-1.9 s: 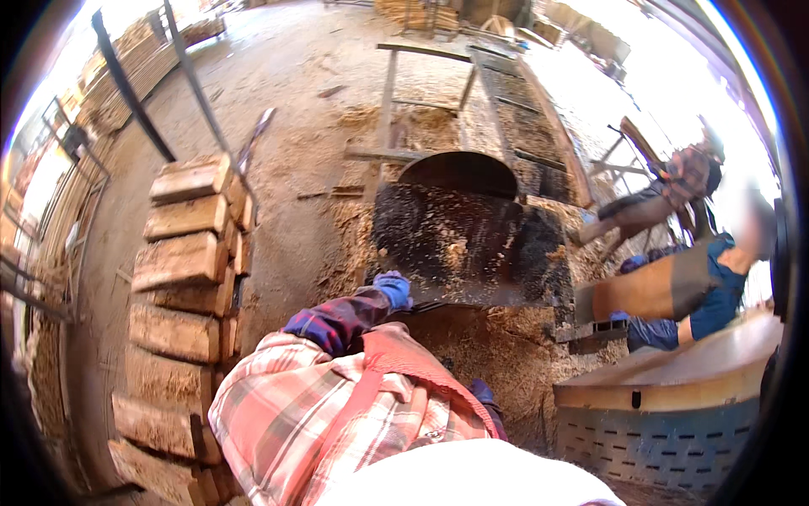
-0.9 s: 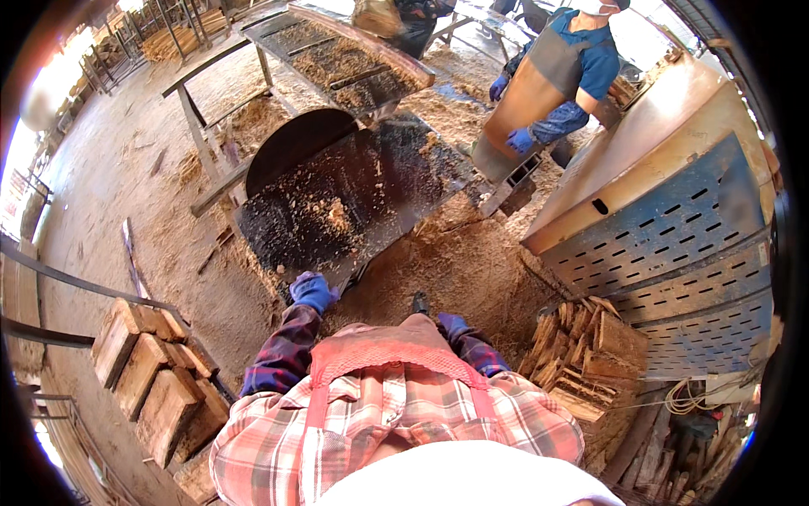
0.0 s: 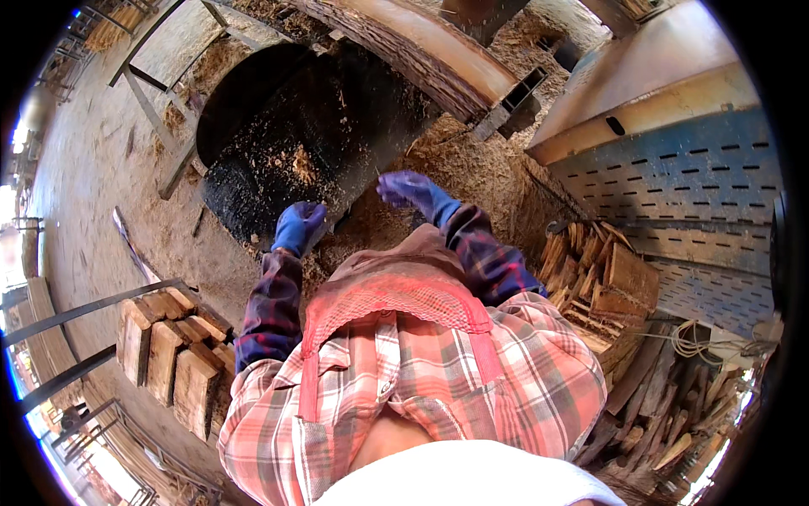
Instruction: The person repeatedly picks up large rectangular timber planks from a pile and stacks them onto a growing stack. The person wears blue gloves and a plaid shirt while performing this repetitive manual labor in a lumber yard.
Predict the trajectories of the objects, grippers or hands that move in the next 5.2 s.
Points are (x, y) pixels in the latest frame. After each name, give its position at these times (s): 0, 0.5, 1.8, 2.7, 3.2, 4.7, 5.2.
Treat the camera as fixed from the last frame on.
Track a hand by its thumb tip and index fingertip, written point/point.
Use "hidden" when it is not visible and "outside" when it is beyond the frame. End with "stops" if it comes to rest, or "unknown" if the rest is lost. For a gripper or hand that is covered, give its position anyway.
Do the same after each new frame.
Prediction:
orange bark-edged wood slab: (430, 44) (417, 33) (368, 43) (276, 163) (296, 231) hidden hidden
reddish bark-edged timber plank: (404, 61) (394, 56) (360, 78) (273, 185) (231, 231) (234, 217) (234, 217)
sawdust-covered timber plank: hidden hidden hidden hidden hidden (340, 102) (394, 124)
left hand: (325, 210)/(318, 210) (463, 103)/(420, 97) (441, 123)/(398, 121) (326, 244)/(290, 231) (334, 294)/(335, 274) (306, 231)/(308, 221) (386, 207)/(383, 203)
right hand: (392, 180)/(384, 182) (462, 29)/(447, 32) (410, 46)/(414, 63) (319, 138)/(321, 136) (365, 230)/(363, 223) (457, 194)/(435, 201) (456, 190)/(447, 198)

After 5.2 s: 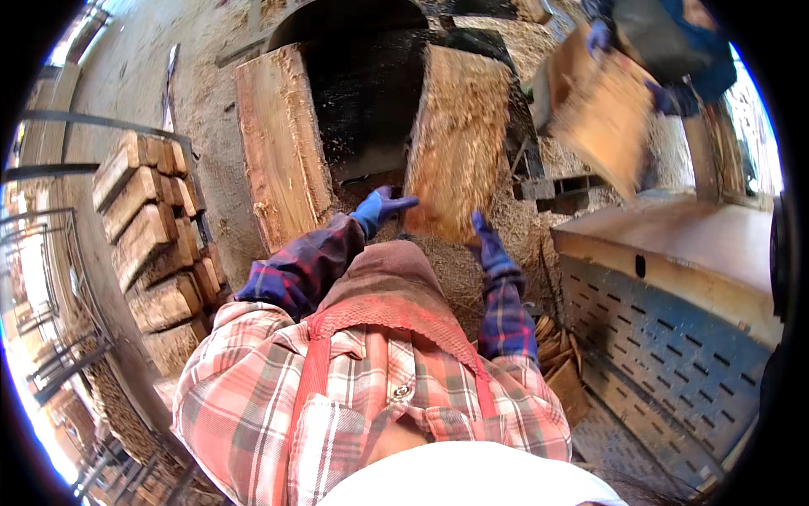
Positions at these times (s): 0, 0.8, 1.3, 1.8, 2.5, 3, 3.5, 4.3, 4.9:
reddish bark-edged timber plank: (283, 145) (264, 162) (248, 169) (161, 173) (94, 218) hidden hidden hidden hidden
sawdust-covered timber plank: (458, 142) (265, 139) (272, 170) (184, 130) hidden (73, 126) (73, 126) hidden hidden
left hand: (415, 201)/(414, 195) (261, 196)/(268, 188) (243, 231)/(246, 218) (206, 226)/(199, 221) (253, 163)/(269, 151) (341, 25)/(346, 25) outside outside outside
right hand: (477, 216)/(466, 216) (316, 116)/(316, 118) (331, 139)/(317, 158) (218, 87)/(224, 105) (95, 158)/(108, 159) outside outside outside outside

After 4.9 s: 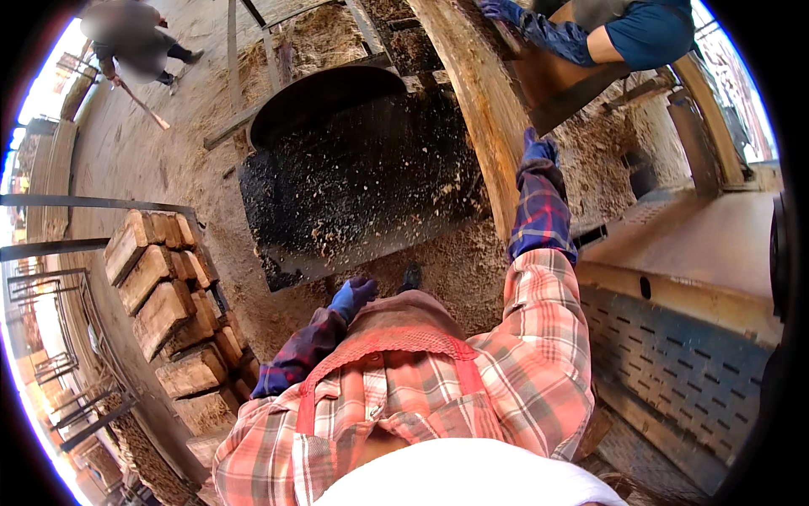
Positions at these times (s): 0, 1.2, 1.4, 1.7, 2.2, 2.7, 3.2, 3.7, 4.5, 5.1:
pale yellow wood slab: (487, 114) (376, 171) (329, 218) (337, 348) outside hidden hidden hidden hidden hidden
wood slab with reddish end: hidden hidden hidden (456, 285) (456, 285) (456, 285) (371, 258) (461, 484) (509, 470) hidden
left hand: (373, 282)/(375, 287) (411, 256)/(417, 260) (377, 292)/(383, 289) (298, 258)/(322, 266) (512, 455)/(521, 457) (402, 308)/(403, 306) (355, 251)/(356, 242) (522, 432)/(518, 435) (359, 243)/(364, 246) (273, 209)/(265, 191)
right hand: (527, 128)/(546, 139) (440, 145)/(457, 156) (400, 177)/(422, 185) (358, 284)/(378, 289) (470, 471)/(468, 462) (463, 387)/(456, 382) (411, 248)/(419, 233) (429, 487)/(446, 485) (413, 304)/(413, 301) (369, 280)/(380, 276)

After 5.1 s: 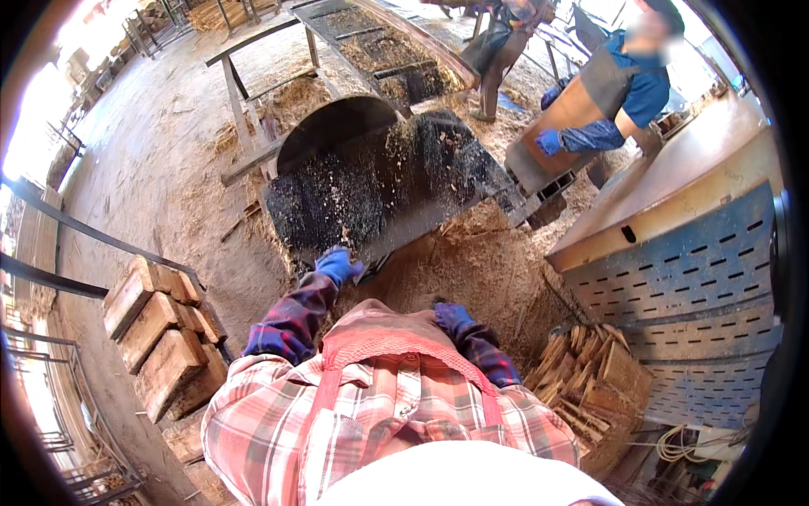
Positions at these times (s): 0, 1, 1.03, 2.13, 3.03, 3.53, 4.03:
bundle of long pale slabs with dark streak: hidden (452, 73) (452, 73) (488, 67) (454, 80) (411, 103) (376, 120)
left hand: (362, 268)/(346, 257) (359, 261)/(338, 259) (360, 257)/(341, 256) (481, 149)/(480, 165) (491, 158)/(451, 161) (458, 168)/(417, 172) (425, 179)/(385, 184)
right hand: (431, 319)/(437, 315) (424, 278)/(425, 283) (425, 271)/(425, 275) (490, 125)/(495, 123) (488, 114)/(495, 127) (462, 129)/(472, 136) (430, 131)/(445, 138)

